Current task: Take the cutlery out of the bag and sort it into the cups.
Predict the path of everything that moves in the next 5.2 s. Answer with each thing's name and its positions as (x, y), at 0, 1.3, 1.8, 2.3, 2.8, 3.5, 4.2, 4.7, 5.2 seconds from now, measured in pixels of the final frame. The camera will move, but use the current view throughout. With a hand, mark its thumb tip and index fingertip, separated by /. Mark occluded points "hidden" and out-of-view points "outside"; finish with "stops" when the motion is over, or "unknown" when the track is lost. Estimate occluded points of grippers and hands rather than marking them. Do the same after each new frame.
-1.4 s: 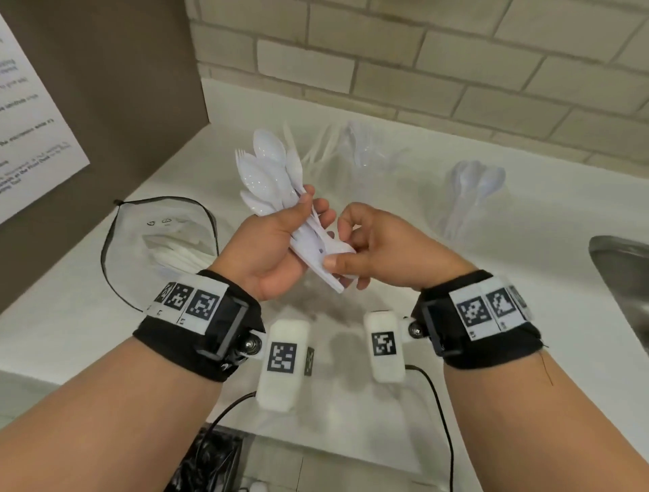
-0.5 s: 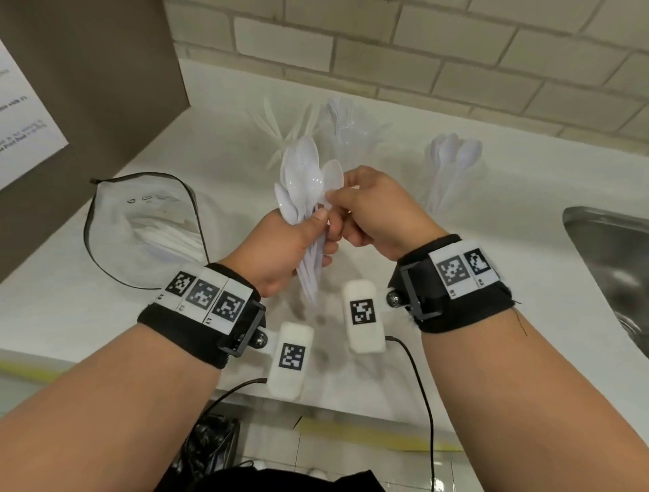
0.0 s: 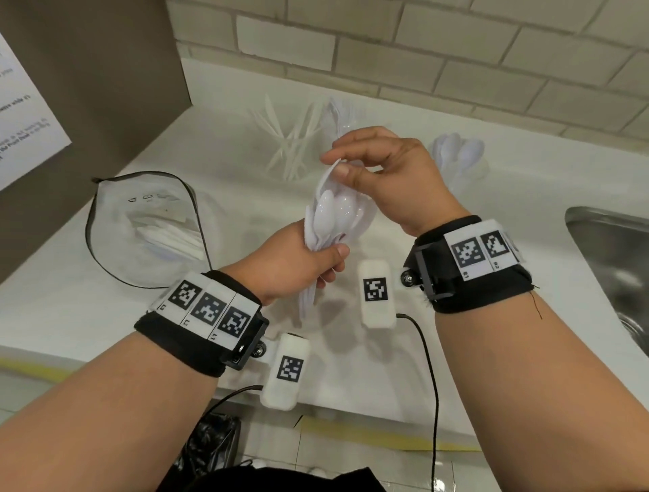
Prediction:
large bunch of white plastic spoons: (327, 228) (319, 240) (320, 237) (308, 226) (281, 212) (277, 200) (335, 206) (357, 243) (342, 240)
bunch of white plastic forks: hidden (365, 196) (374, 172) (361, 170) (408, 69) (337, 124) hidden hidden hidden
left hand: (345, 246)/(344, 252) (348, 259)/(361, 266) (347, 255)/(370, 255) (336, 236)/(349, 236) (305, 208)/(307, 222) (302, 195)/(304, 207) (363, 221)/(355, 211) (389, 266)/(372, 274) (371, 223)/(377, 250)
right hand: (333, 171)/(326, 154) (341, 192)/(341, 206) (375, 135)/(362, 147) (350, 156)/(346, 143) (401, 68)/(423, 50) (354, 115)/(346, 100) (336, 182)/(338, 154) (374, 187)/(357, 185) (419, 143)/(403, 158)

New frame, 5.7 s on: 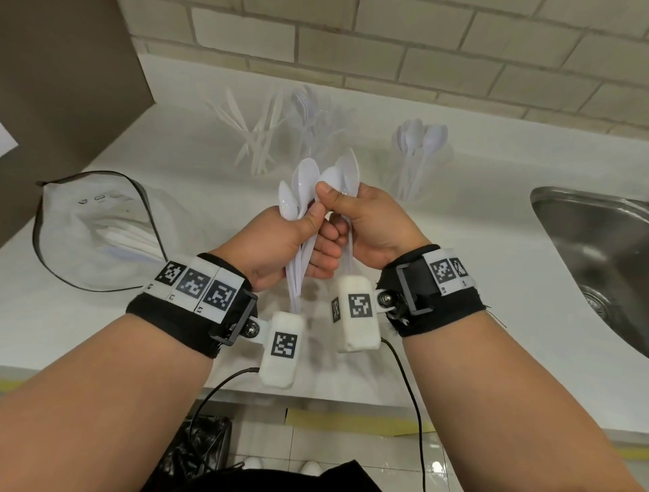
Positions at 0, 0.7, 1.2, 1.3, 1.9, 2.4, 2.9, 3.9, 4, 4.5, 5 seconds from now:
clear plastic bag with black zipper: (104, 230) (104, 230) (104, 230) (104, 230) (104, 230) (104, 230) (104, 230) (104, 230) (104, 230) (104, 230) (147, 252)
large bunch of white plastic spoons: (309, 213) (361, 196) (349, 208) (338, 217) (426, 122) (417, 142) (412, 153) hidden hidden hidden hidden
left hand: (329, 200)/(339, 237) (327, 188)/(339, 224) (310, 163)/(325, 212) (307, 162)/(340, 206) (322, 210)/(323, 230) unknown
right hand: (318, 187)/(319, 208) (360, 162)/(355, 175) (325, 190)/(328, 193) (310, 210)/(310, 209) (400, 121)/(405, 107) unknown

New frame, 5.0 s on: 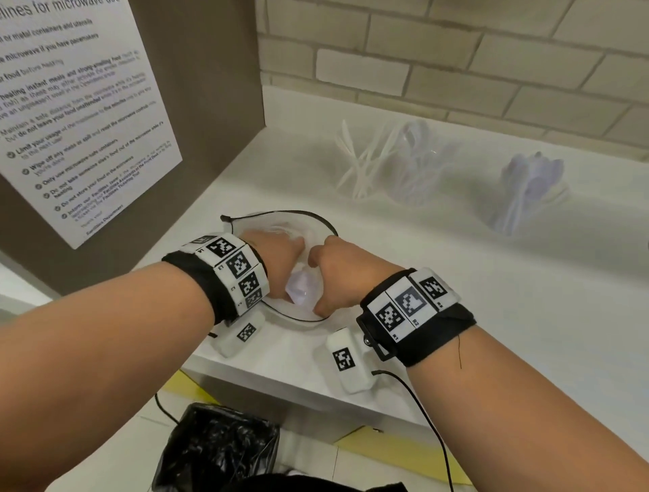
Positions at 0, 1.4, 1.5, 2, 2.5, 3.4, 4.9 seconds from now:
clear plastic bag with black zipper: (294, 264) (296, 267) (297, 267) (262, 234) (241, 226) stops
bunch of white plastic knives: hidden (302, 214) (292, 211) (286, 197) (403, 263) (417, 270) (418, 251)
small bunch of white plastic spoons: (301, 286) (287, 222) (277, 208) (258, 165) (380, 238) (380, 253) (374, 248)
left hand: (292, 301)/(296, 257) (311, 253)/(305, 245) (315, 227)/(310, 219) (295, 164)/(295, 167) (418, 244)/(432, 241) (417, 250)/(431, 253) (417, 256)/(416, 254)
right hand: (318, 313)/(311, 268) (334, 272)/(310, 255) (330, 276)/(309, 261) (307, 225)/(289, 218) (404, 195)/(383, 228) (402, 222)/(394, 236) (383, 239)/(383, 243)

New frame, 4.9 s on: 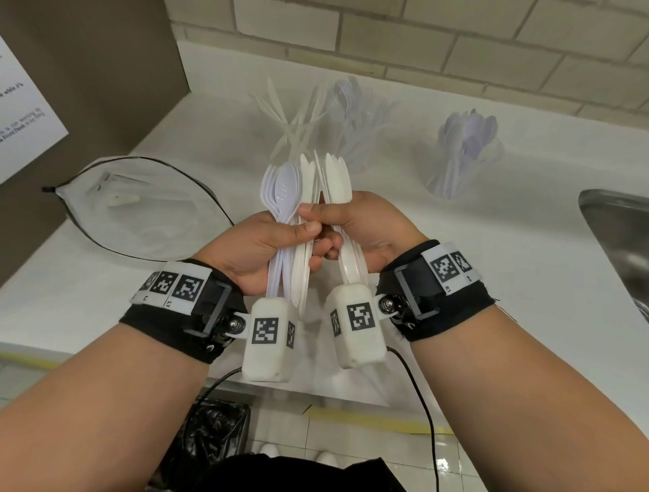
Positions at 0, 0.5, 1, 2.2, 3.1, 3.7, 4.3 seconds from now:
bunch of white plastic knives: (327, 223) (323, 226) (318, 211) (314, 18) (289, 117) stops
small bunch of white plastic spoons: (283, 223) (282, 228) (266, 226) (201, 240) (240, 256) (263, 232) (307, 217)
bunch of white plastic forks: (272, 215) (270, 220) (254, 220) (186, 236) (226, 251) (248, 224) (305, 196)
left hand: (327, 228)/(334, 226) (325, 234)/(334, 232) (302, 221)/(320, 224) (239, 226)/(246, 241) (275, 245)/(264, 276) (297, 225)/(278, 233) (325, 204)/(316, 203)
right hand: (298, 212)/(300, 216) (296, 221)/(295, 223) (301, 194)/(291, 207) (286, 10)/(324, 10) (276, 71)/(277, 50) (289, 65)/(281, 61) (296, 184)/(327, 195)

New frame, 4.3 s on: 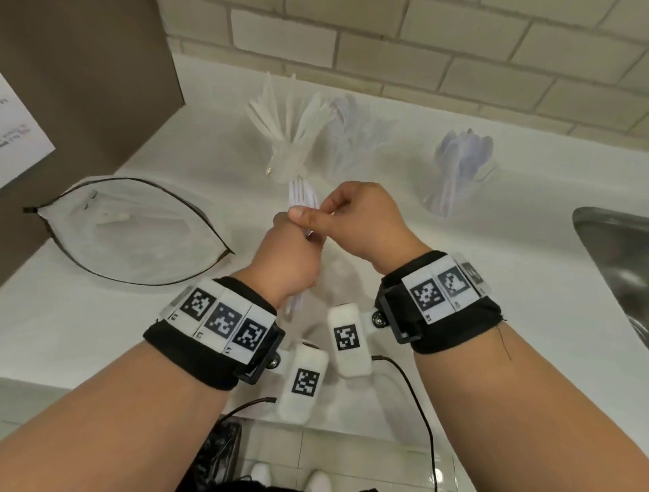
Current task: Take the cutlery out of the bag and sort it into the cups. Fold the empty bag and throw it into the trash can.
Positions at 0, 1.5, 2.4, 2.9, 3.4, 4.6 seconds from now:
small bunch of white plastic spoons: (302, 238) (275, 229) (301, 229) (390, 249) hidden hidden
bunch of white plastic forks: (301, 218) (386, 89) (351, 137) hidden hidden hidden
left hand: (322, 226)/(312, 224) (280, 221)/(293, 219) (306, 222)/(321, 224) (398, 246)/(412, 271) unknown
right hand: (291, 207)/(324, 218) (395, 66)/(390, 62) (376, 118)/(373, 77) (397, 211)/(385, 210) unknown

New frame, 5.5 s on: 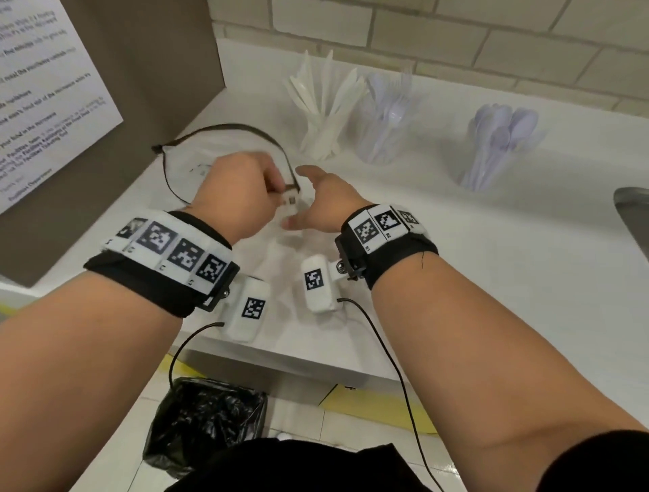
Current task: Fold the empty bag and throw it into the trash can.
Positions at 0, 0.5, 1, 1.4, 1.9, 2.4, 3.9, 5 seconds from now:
clear plastic bag with black zipper: (238, 183) (294, 135) (343, 158) (351, 197) (363, 217) (371, 228) (381, 206) (414, 256)
left hand: (279, 189)/(278, 179) (160, 64)/(168, 58) (230, 106)/(229, 108) (274, 126)/(230, 146) (352, 274)/(327, 247) (313, 250)/(315, 245) (283, 175)/(278, 191) (368, 243)/(358, 228)
right hand: (281, 223)/(300, 168) (411, 117)/(407, 117) (469, 145)/(468, 151) (468, 174)/(460, 173) (403, 238)/(442, 202) (431, 277)/(462, 209) (495, 210)/(493, 231) (462, 227)/(475, 230)

